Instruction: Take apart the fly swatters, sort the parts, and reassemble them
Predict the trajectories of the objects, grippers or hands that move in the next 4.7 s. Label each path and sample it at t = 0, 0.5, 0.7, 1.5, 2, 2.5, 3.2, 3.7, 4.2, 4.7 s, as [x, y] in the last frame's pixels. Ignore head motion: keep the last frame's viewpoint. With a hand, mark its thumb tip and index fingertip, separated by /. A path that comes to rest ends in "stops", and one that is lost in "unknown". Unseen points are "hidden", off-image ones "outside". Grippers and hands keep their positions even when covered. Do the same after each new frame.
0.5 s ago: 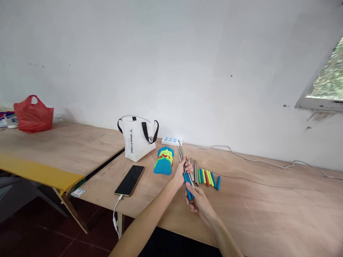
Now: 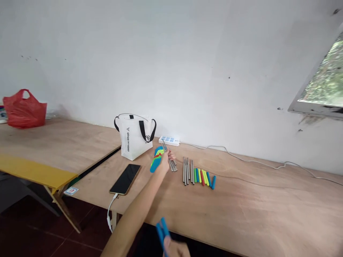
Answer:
bunch of blue handles: [163, 234] [222, 182] [221, 183] [215, 180] hidden hidden hidden hidden hidden hidden
row of metal rods: [188, 171] [188, 171] [188, 171] [188, 171] [190, 164] [189, 161] [189, 160] [184, 161] [184, 164] [184, 165]
left hand: [175, 148]/[173, 154] [177, 156]/[175, 161] [178, 160]/[177, 165] [181, 167]/[177, 156] [197, 177]/[196, 169] [192, 176]/[194, 170] [193, 179]/[194, 172] [195, 175]/[193, 169] [196, 175]/[192, 168] [193, 173]/[191, 168]
right hand: [171, 229]/[174, 255] [219, 180]/[221, 189] [218, 183]/[219, 190] [214, 181]/[212, 175] [204, 183]/[203, 171] [199, 185]/[198, 169] [199, 183]/[196, 169] [198, 183]/[195, 171] [203, 181]/[201, 169] [208, 179]/[207, 168]

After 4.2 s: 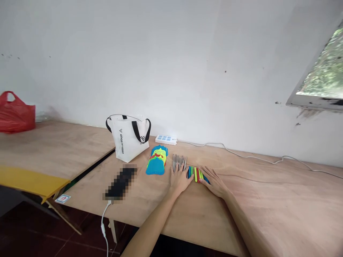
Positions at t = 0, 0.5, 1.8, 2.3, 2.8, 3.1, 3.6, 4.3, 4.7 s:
left hand: [193, 175]/[189, 167] [190, 172]/[189, 167] [190, 172]/[190, 165] [184, 170]/[185, 169] [188, 173]/[185, 178] [190, 173]/[185, 179] [188, 171]/[186, 171] [190, 186]/[189, 173] [190, 183]/[188, 175]
right hand: [200, 180]/[198, 168] [206, 178]/[205, 166] [211, 176]/[209, 168] [212, 176]/[209, 169] [213, 176]/[209, 170] stops

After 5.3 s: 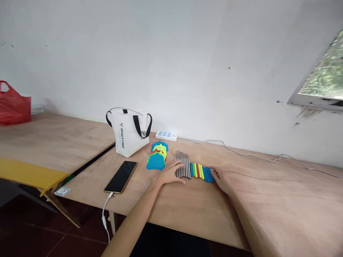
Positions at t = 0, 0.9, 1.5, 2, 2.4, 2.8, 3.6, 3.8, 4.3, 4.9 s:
row of metal rods: [183, 164] [182, 164] [182, 164] [182, 164] [182, 163] [181, 161] [181, 162] [179, 161] [176, 161] [176, 162]
row of colored handles: [202, 172] [202, 172] [202, 172] [201, 172] [201, 173] [200, 172] [200, 170] [198, 169] [194, 169] [194, 169]
left hand: [185, 184]/[186, 166] [182, 180]/[182, 165] [181, 177]/[180, 167] [182, 178]/[181, 166] [191, 180]/[189, 169] [192, 175]/[194, 170] [193, 175]/[196, 166] [189, 174]/[193, 166] [185, 173]/[188, 165] [185, 172]/[188, 165]
right hand: [211, 171]/[208, 169] [211, 171]/[208, 169] [211, 171]/[208, 170] [211, 172]/[208, 169] [210, 172]/[206, 170] [209, 171]/[205, 168] [194, 175]/[192, 165] [191, 175]/[190, 165] [187, 172]/[186, 162] [195, 170]/[195, 163]

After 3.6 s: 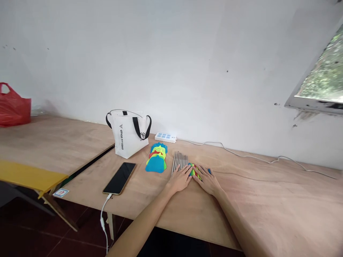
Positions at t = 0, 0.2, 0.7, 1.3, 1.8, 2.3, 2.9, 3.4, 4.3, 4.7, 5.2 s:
row of colored handles: [199, 171] [197, 171] [194, 170] stops
left hand: [192, 177]/[195, 168] [188, 176]/[192, 168] [184, 174]/[187, 166] [184, 174]/[187, 167] [183, 173]/[186, 167] [185, 175]/[187, 169] [185, 176]/[186, 169] [186, 175]/[186, 169] [185, 175]/[186, 168] [185, 175]/[185, 167] [177, 182]/[177, 170]
right hand: [193, 177]/[192, 167] [191, 176]/[189, 166] [186, 174]/[185, 164] [194, 172]/[194, 165] [191, 171]/[191, 164] [190, 174]/[189, 166] [191, 173]/[190, 165] [192, 175]/[191, 165] [191, 175]/[190, 165] [194, 171]/[193, 164] [194, 171]/[193, 164]

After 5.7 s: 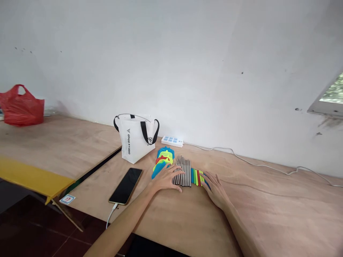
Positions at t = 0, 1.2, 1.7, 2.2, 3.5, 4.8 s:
blue and green handle pair: hidden hidden hidden [194, 179] [203, 195] [204, 195]
left hand: [182, 193]/[185, 175] [179, 187]/[181, 174] [192, 190]/[192, 178] [185, 187]/[186, 180] [189, 192]/[192, 184] [191, 194]/[197, 188]
right hand: [202, 183]/[199, 174] [203, 184]/[200, 176] [193, 189]/[189, 179] [193, 195]/[190, 185] [210, 211]/[203, 201] [208, 210]/[203, 199]

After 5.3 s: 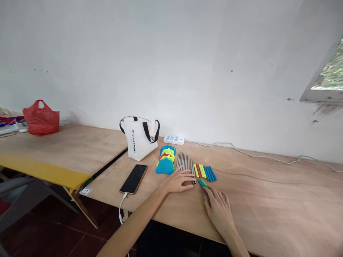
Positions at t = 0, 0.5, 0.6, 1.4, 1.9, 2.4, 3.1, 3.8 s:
pair of metal rods: [193, 172] [193, 173] [193, 173] [193, 177] [194, 178] [195, 179] [195, 180] [196, 182]
left hand: [194, 187]/[198, 182] [190, 184]/[197, 182] [190, 184]/[197, 183] [192, 187]/[197, 188] [190, 188]/[199, 186] [192, 186]/[199, 187] [193, 186]/[199, 186] [194, 189]/[200, 188]

